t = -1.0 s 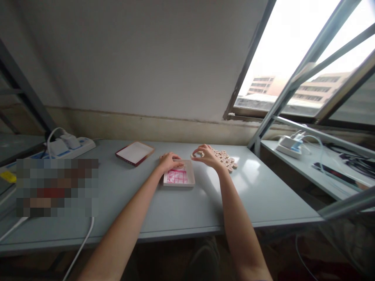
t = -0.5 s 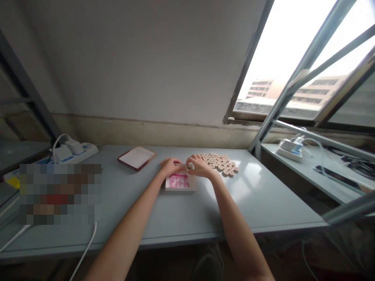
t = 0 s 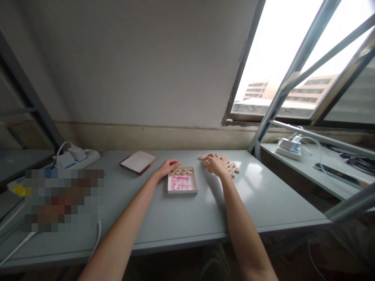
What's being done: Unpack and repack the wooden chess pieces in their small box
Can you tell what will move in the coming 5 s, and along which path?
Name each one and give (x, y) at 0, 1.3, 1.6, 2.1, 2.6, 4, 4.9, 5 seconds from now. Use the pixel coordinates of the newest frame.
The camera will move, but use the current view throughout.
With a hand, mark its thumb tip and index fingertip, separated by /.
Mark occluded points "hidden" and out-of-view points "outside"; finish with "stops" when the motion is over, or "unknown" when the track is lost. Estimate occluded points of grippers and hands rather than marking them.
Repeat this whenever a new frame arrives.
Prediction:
round wooden chess piece: (207, 162) (181, 167) hidden hidden hidden hidden hidden hidden
round wooden chess piece: hidden hidden (204, 160) (197, 164) (179, 174) hidden hidden hidden
left hand: (181, 164)/(181, 164) (178, 169)/(179, 165) (178, 174)/(178, 164) (179, 173)/(180, 166) (179, 169)/(180, 167) (180, 173)/(180, 166) stops
right hand: (206, 165)/(205, 161) (182, 170)/(182, 166) (204, 163)/(202, 157) (197, 163)/(197, 160) (181, 180)/(178, 176) (188, 179)/(183, 175) stops

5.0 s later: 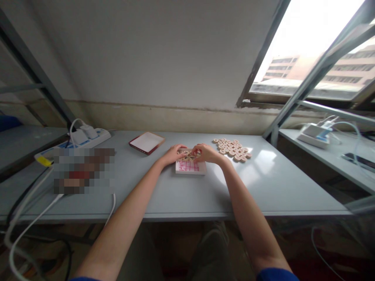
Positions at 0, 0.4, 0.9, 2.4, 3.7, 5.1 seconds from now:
round wooden chess piece: hidden hidden (207, 155) (198, 156) hidden hidden
left hand: (187, 155)/(188, 149) (186, 154)/(187, 149) (185, 154)/(187, 149) (182, 151)/(186, 149) (178, 148)/(181, 144) (175, 144)/(176, 145)
right hand: (195, 161)/(193, 155) (209, 150)/(209, 147) (207, 157)/(207, 154) (195, 160)/(195, 155) (213, 162)/(212, 159) (213, 146)/(210, 144)

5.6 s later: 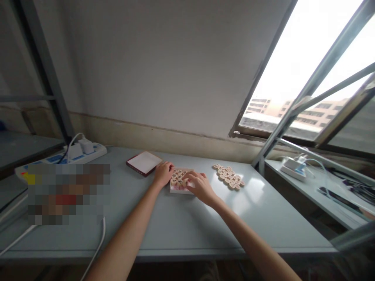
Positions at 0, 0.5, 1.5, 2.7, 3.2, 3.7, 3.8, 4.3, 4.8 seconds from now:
round wooden chess piece: hidden hidden hidden hidden (204, 184) (183, 184) (181, 187) hidden hidden
round wooden chess piece: hidden hidden hidden hidden hidden hidden hidden (217, 178) (194, 181)
right hand: (187, 183)/(184, 179) (187, 184)/(185, 180) (213, 172)/(210, 169) (218, 179)/(216, 173) (204, 187)/(204, 183) (181, 185)/(182, 184) (180, 188)/(180, 188) (217, 176)/(218, 170) (195, 185)/(196, 179)

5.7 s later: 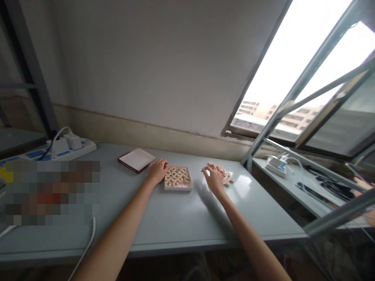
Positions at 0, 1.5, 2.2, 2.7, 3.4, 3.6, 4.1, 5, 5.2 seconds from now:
round wooden chess piece: (204, 170) (186, 181) hidden hidden hidden hidden hidden hidden hidden
round wooden chess piece: hidden hidden (204, 172) (190, 184) hidden hidden hidden hidden hidden
left hand: (166, 165)/(168, 165) (180, 177)/(178, 164) (182, 174)/(178, 165) (181, 172)/(178, 165) (179, 168)/(177, 165) (179, 169)/(177, 165) (178, 168)/(176, 165) (169, 161)/(169, 165) (169, 161)/(170, 165)
right hand: (205, 168)/(204, 169) (187, 183)/(187, 183) (204, 170)/(204, 170) (189, 184)/(189, 181) (189, 175)/(185, 169) (186, 173)/(184, 169) (190, 177)/(186, 171) (182, 167)/(182, 164) (178, 166)/(178, 158)

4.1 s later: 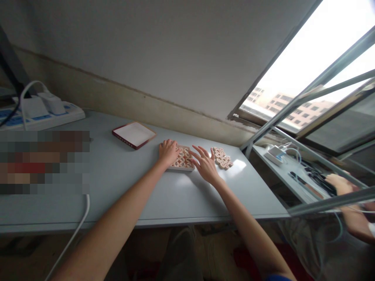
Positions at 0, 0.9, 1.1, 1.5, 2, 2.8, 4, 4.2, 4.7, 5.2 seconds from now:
round wooden chess piece: hidden hidden hidden (211, 153) (204, 148) (189, 145) hidden hidden hidden hidden
left hand: (180, 148)/(177, 145) (170, 140)/(169, 145) (171, 141)/(170, 145) (171, 145)/(171, 145) stops
right hand: (192, 159)/(189, 152) (184, 148)/(184, 145) (180, 146)/(180, 138) (213, 151)/(214, 151) (204, 149)/(202, 148) (191, 146)/(189, 142) (185, 152)/(184, 144) stops

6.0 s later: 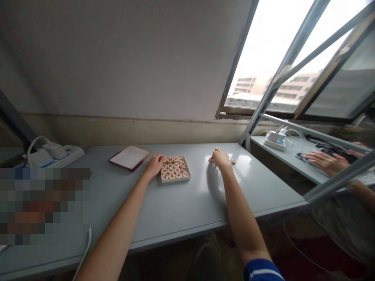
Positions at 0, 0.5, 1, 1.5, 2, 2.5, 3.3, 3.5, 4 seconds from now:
round wooden chess piece: (213, 158) (183, 159) (183, 158) (182, 160) hidden hidden hidden hidden hidden
round wooden chess piece: hidden hidden hidden (211, 158) (170, 162) (169, 165) hidden hidden hidden
round wooden chess piece: hidden hidden hidden hidden hidden hidden (201, 155) (196, 153) (180, 158)
left hand: (164, 158)/(165, 159) (164, 158)/(165, 159) (164, 158)/(165, 159) (161, 157)/(159, 160) (161, 162)/(159, 171) (163, 164)/(159, 173) stops
right hand: (211, 158)/(212, 159) (183, 161)/(183, 157) (183, 161)/(183, 156) (209, 156)/(209, 155) (169, 165)/(167, 160) (166, 169)/(168, 168) (205, 157)/(200, 154) (195, 156)/(194, 152) (180, 159)/(179, 155)

